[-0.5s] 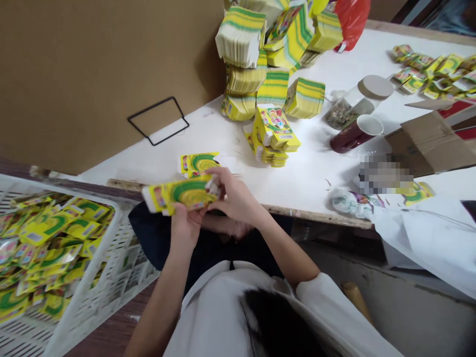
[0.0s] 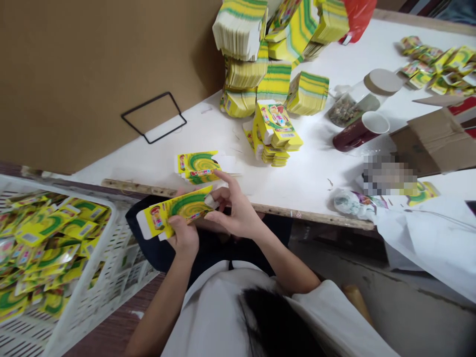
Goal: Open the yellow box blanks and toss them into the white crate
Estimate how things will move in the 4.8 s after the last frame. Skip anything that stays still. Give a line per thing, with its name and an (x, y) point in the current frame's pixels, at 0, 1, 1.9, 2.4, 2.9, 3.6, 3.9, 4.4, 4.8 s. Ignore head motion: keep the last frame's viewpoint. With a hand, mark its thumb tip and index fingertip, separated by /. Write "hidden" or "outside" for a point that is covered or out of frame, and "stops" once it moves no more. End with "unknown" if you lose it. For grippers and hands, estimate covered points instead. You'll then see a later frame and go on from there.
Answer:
yellow and green box blank: (178, 211) (190, 205) (211, 214) (212, 215) hidden hidden hidden hidden hidden
yellow and green box blank: (199, 163) (199, 163) (199, 163) (199, 163) (199, 163) (190, 173) (188, 215) (178, 207) (191, 203)
left hand: (171, 213)/(182, 188) (181, 207)/(179, 199) (223, 227)/(208, 199) (219, 225)/(206, 198) unknown
right hand: (203, 216)/(213, 172) (211, 210)/(208, 209) (210, 228)/(201, 194) (220, 230)/(213, 215) (222, 187)/(221, 175) (210, 183)/(211, 167) (206, 216)/(212, 201) (191, 238)/(195, 198) (205, 212)/(213, 207)

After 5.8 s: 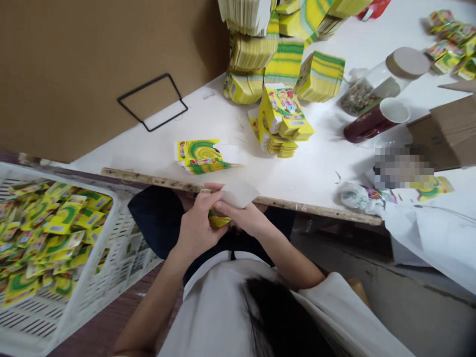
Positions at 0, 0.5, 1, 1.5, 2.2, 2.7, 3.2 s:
yellow and green box blank: (220, 211) (212, 205) (214, 205) hidden hidden hidden hidden
yellow and green box blank: (199, 151) (199, 151) (199, 151) (201, 153) (178, 197) (171, 212) (174, 225)
left hand: (226, 218)/(220, 194) (214, 217)/(206, 190) (218, 216)/(206, 187) unknown
right hand: (215, 204)/(204, 184) (223, 207)/(209, 190) (218, 214)/(215, 181) (217, 160)/(216, 143) (205, 204)/(205, 179) (202, 230)/(202, 180) (198, 225)/(196, 178)

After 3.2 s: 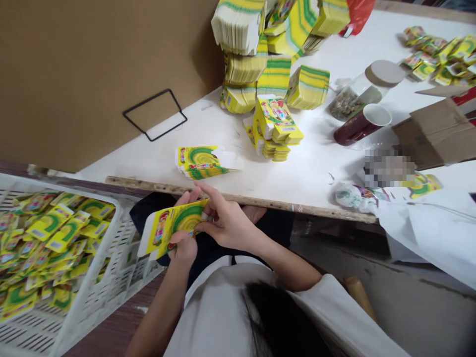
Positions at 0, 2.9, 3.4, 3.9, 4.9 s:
yellow and green box blank: (176, 225) (203, 206) (206, 207) hidden hidden
yellow and green box blank: (199, 158) (199, 158) (199, 158) (198, 158) (167, 220)
right hand: (198, 226)/(196, 182) (211, 218)/(209, 211) (212, 203)/(209, 172) (223, 173)/(221, 167) (196, 222)/(201, 195)

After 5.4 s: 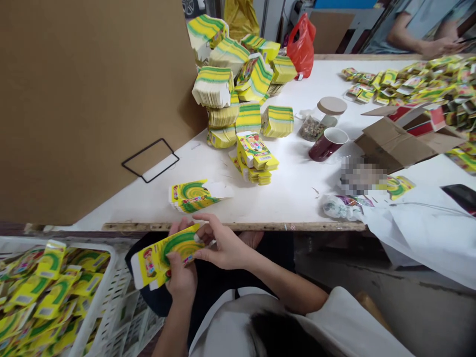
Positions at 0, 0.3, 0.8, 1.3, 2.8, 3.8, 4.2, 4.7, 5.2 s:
yellow and green box blank: (170, 254) (160, 257) (186, 239) (202, 242) hidden hidden hidden hidden hidden
yellow and green box blank: (190, 192) (190, 192) (190, 192) (190, 192) (190, 192) (167, 252) (174, 254) (162, 256) (184, 247)
left hand: (166, 253)/(173, 227) (120, 272)/(161, 244) (138, 260)/(136, 232) (214, 250)/(190, 225) unknown
right hand: (189, 261)/(191, 220) (176, 306)/(172, 243) (211, 229)/(201, 233) (202, 240)/(202, 209) (206, 210)/(205, 198) (194, 257)/(198, 235) (193, 255)/(203, 237) (178, 286)/(178, 247) (201, 241)/(189, 242)

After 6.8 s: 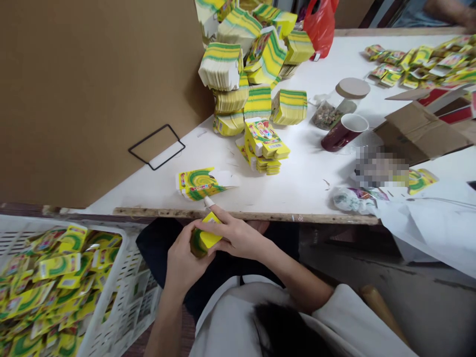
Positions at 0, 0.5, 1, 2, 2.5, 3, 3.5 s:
yellow and green box blank: (197, 179) (197, 179) (198, 182) (186, 237) (179, 238) (177, 234) (192, 233)
left hand: (212, 242)/(201, 221) (217, 239)/(204, 213) (51, 273)/(82, 260) (185, 245)/(183, 218) (164, 240)/(182, 212) (155, 236)/(181, 217) (186, 228)/(186, 225)
right hand: (209, 244)/(196, 223) (213, 239)/(204, 208) (217, 186)/(213, 175) (205, 235)/(208, 219) (202, 248)/(203, 213) (195, 253)/(200, 202) (212, 225)/(206, 228)

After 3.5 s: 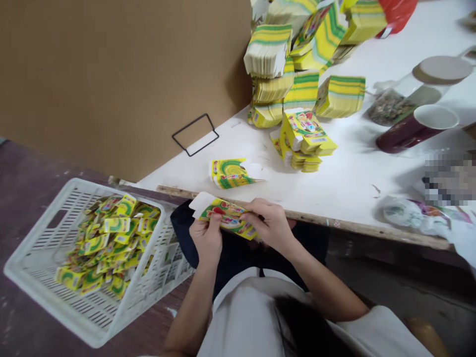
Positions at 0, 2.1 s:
yellow and green box blank: (225, 215) (97, 237)
left hand: (219, 210)/(217, 208) (112, 237)/(119, 212)
right hand: (243, 212)/(237, 214) (244, 191)/(241, 187)

